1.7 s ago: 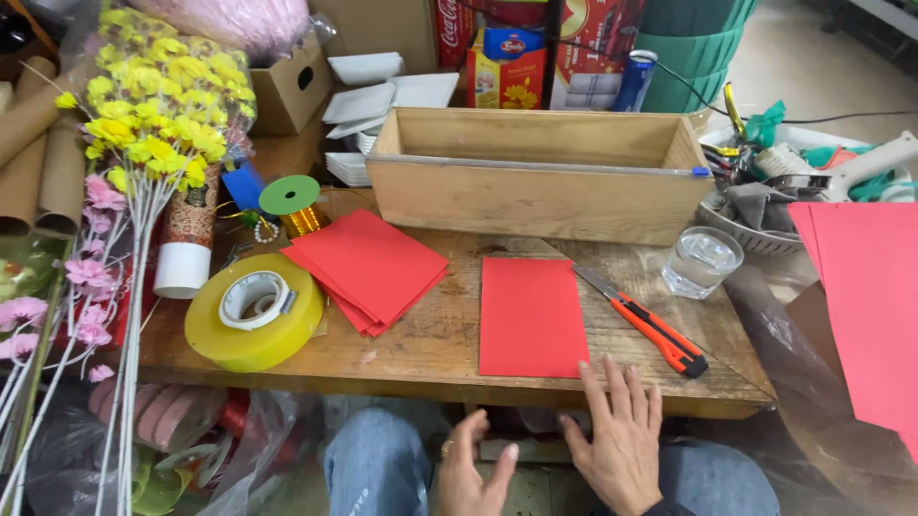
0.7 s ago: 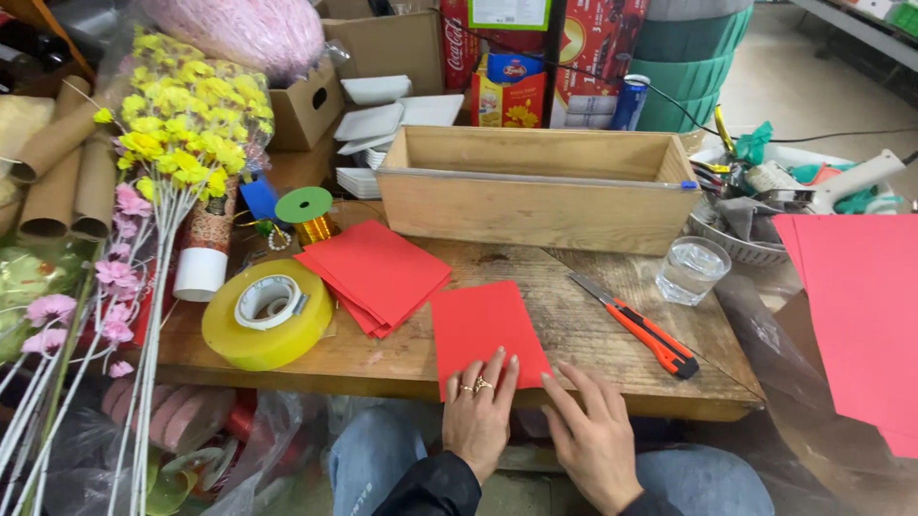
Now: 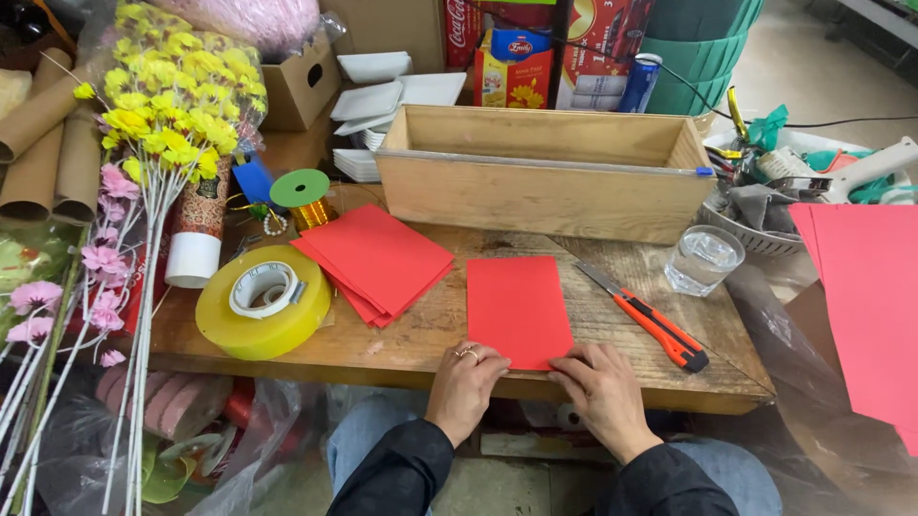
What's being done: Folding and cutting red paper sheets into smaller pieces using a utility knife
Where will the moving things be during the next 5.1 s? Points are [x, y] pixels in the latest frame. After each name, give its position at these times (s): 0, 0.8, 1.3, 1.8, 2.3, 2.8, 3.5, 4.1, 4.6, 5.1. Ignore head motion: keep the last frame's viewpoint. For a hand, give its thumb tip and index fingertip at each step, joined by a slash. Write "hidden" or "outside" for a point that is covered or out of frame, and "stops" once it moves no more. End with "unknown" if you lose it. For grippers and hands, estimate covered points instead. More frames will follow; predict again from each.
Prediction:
left hand: [505, 367]/[508, 364] [534, 390]/[516, 343] [545, 414]/[528, 348] [547, 423]/[526, 349] [549, 423]/[524, 349] [549, 424]/[525, 349] [537, 430]/[525, 349] [550, 422]/[527, 347] [553, 446]/[547, 353] [478, 431]/[459, 349]
right hand: [552, 375]/[552, 361] [550, 355]/[554, 353] [548, 391]/[544, 355] [554, 394]/[561, 351] [564, 393]/[570, 353] [564, 397]/[570, 352] [549, 405]/[535, 352] [588, 412]/[577, 352] [587, 416]/[576, 354] [586, 420]/[576, 356]

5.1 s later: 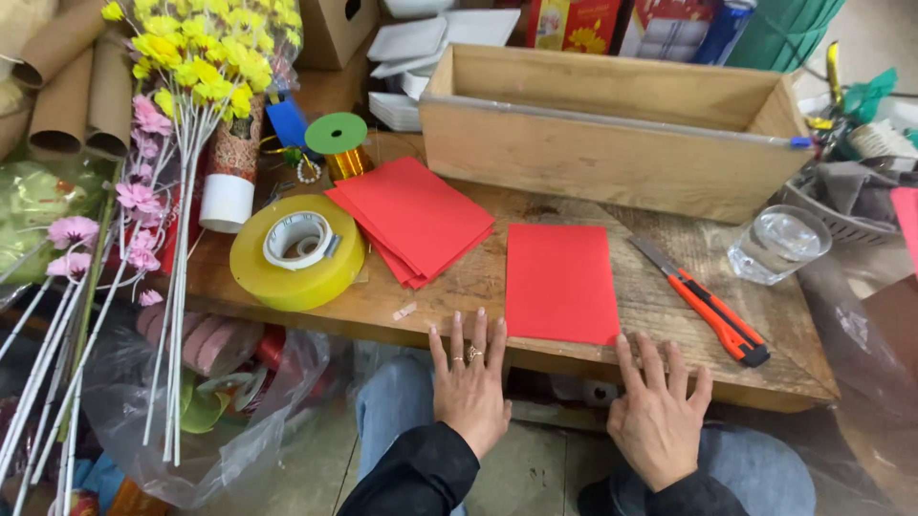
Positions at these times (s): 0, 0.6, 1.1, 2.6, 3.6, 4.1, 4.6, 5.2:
red paper sheet: [561, 282] [558, 305] [569, 247] [576, 287] stops
left hand: [509, 404]/[499, 322] [533, 343]/[538, 359] [516, 296]/[518, 290] [556, 336]/[555, 334] [587, 403]/[569, 337] [578, 407]/[570, 337] [618, 429]/[618, 344] [535, 404]/[513, 329]
right hand: [624, 405]/[622, 338] [609, 427]/[606, 377] [640, 407]/[650, 368] [606, 340]/[605, 333] [601, 361]/[596, 336] [588, 375]/[591, 338] [632, 377]/[636, 345] [633, 377]/[637, 345]

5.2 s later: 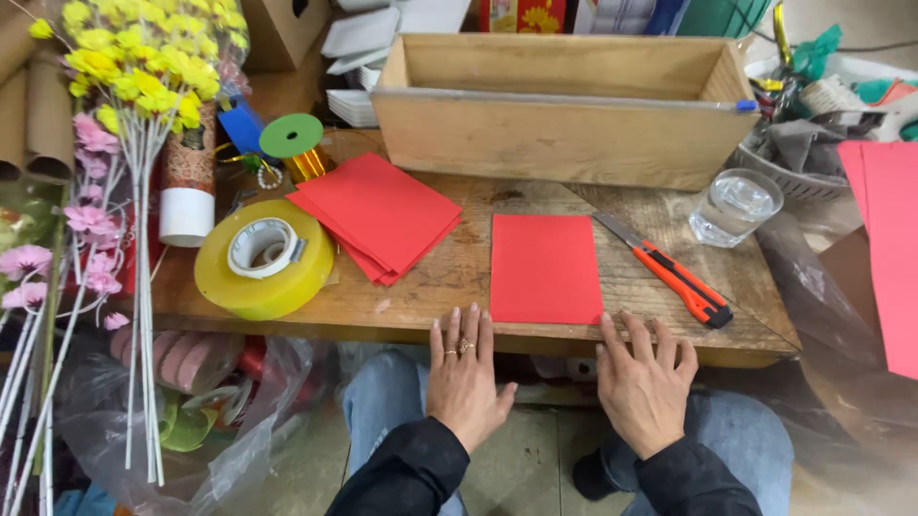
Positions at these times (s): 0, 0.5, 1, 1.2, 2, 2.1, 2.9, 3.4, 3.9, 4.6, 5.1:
red paper sheet: [545, 268] [520, 297] [528, 266] [522, 279] [534, 269] [534, 268] [534, 266] [537, 267] [538, 269] [536, 270] [530, 284]
left hand: [514, 386]/[485, 315] [504, 334]/[520, 342] [495, 308]/[522, 284] [508, 328]/[523, 302] [505, 324]/[526, 312] [517, 318]/[525, 318] [525, 325]/[528, 313] [533, 359]/[528, 310] [545, 361]/[530, 310] [492, 362]/[477, 312] [528, 318]/[537, 345]
right hand: [603, 349]/[604, 318] [558, 395]/[557, 361] [607, 364]/[612, 335] [579, 346]/[582, 325] [569, 315]/[568, 312] [568, 310]/[567, 301] [570, 315]/[571, 309] [540, 341]/[539, 311] [599, 343]/[596, 316] [597, 346]/[596, 318] [567, 377]/[568, 340]

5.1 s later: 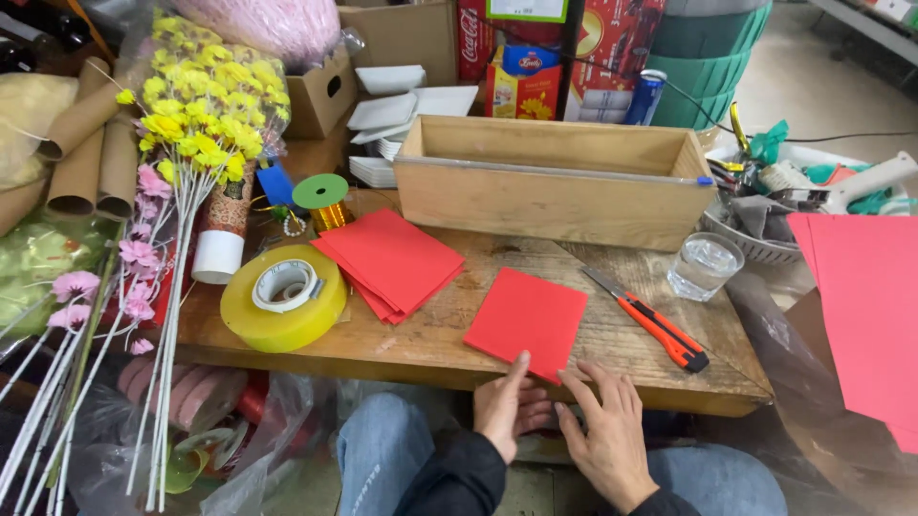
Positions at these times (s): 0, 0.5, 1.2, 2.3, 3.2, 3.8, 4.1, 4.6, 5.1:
left hand: [525, 353]/[534, 381] [544, 364]/[546, 385] [467, 347]/[479, 322] [498, 352]/[513, 349] [520, 351]/[518, 350] [535, 377]/[522, 345] [543, 402]/[521, 342] [542, 400]/[522, 342] [577, 423]/[567, 346]
right hand: [561, 409]/[562, 373] [582, 400]/[582, 369] [596, 377]/[606, 348] [558, 358]/[555, 355] [561, 345]/[561, 341] [560, 347]/[560, 342] [546, 365]/[540, 341] [580, 373]/[574, 346] [586, 375]/[582, 345]

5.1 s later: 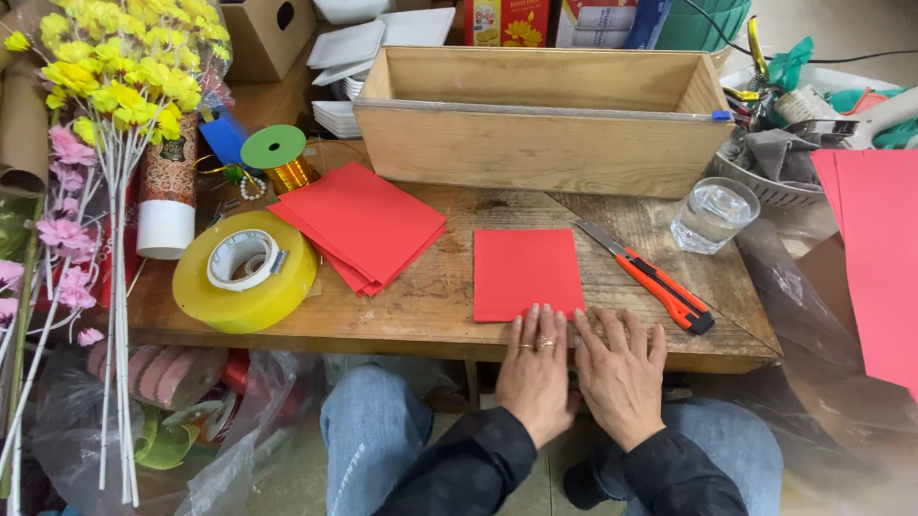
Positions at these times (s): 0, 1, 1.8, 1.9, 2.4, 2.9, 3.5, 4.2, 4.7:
red paper sheet: [528, 274] [481, 310] [525, 285] stops
left hand: [572, 394]/[561, 314] [481, 339]/[489, 340] [515, 332]/[507, 300] [500, 329]/[501, 310] [494, 325]/[492, 330] [499, 321]/[499, 315] [510, 335]/[502, 315] [521, 372]/[508, 313] [557, 387]/[523, 314]
right hand: [581, 345]/[577, 314] [575, 377]/[567, 354] [568, 339]/[566, 326] [571, 338]/[573, 317] [568, 333]/[567, 327] [564, 317]/[565, 312] [562, 323]/[564, 319] [517, 345]/[516, 314] [576, 354]/[575, 320]

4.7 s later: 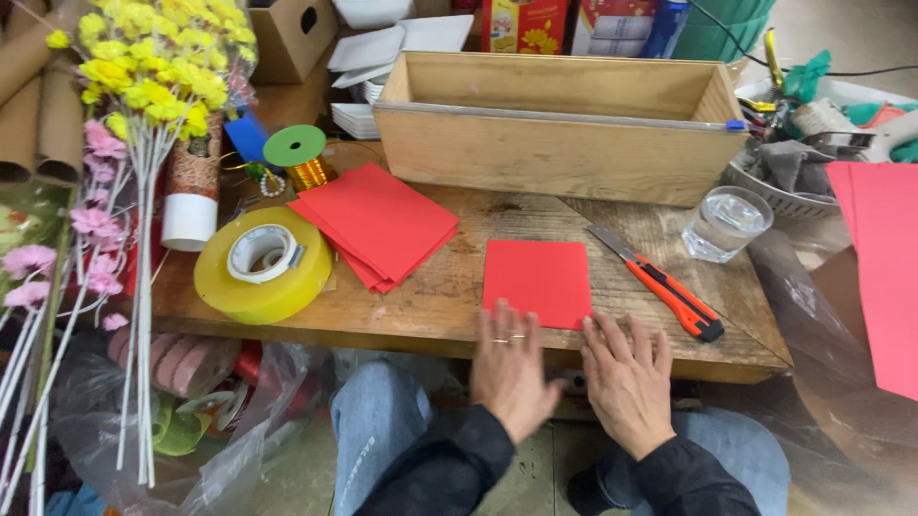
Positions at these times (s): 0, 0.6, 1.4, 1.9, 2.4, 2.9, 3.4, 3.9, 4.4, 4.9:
red paper sheet: [536, 284] [536, 282] [495, 274] [518, 285] [535, 293] stops
left hand: [565, 387]/[533, 314] [500, 379]/[476, 310] [493, 326]/[501, 324] [512, 322]/[512, 282] [499, 336]/[512, 315] [505, 330]/[510, 327] [505, 327]/[511, 323] [510, 327]/[509, 323] [509, 326]/[507, 324] [524, 351]/[508, 317]
right hand: [585, 355]/[585, 321] [586, 354]/[586, 321] [593, 373]/[590, 340] [553, 354]/[551, 322] [580, 337]/[573, 319] [560, 338]/[560, 334] [562, 325]/[563, 318] stops

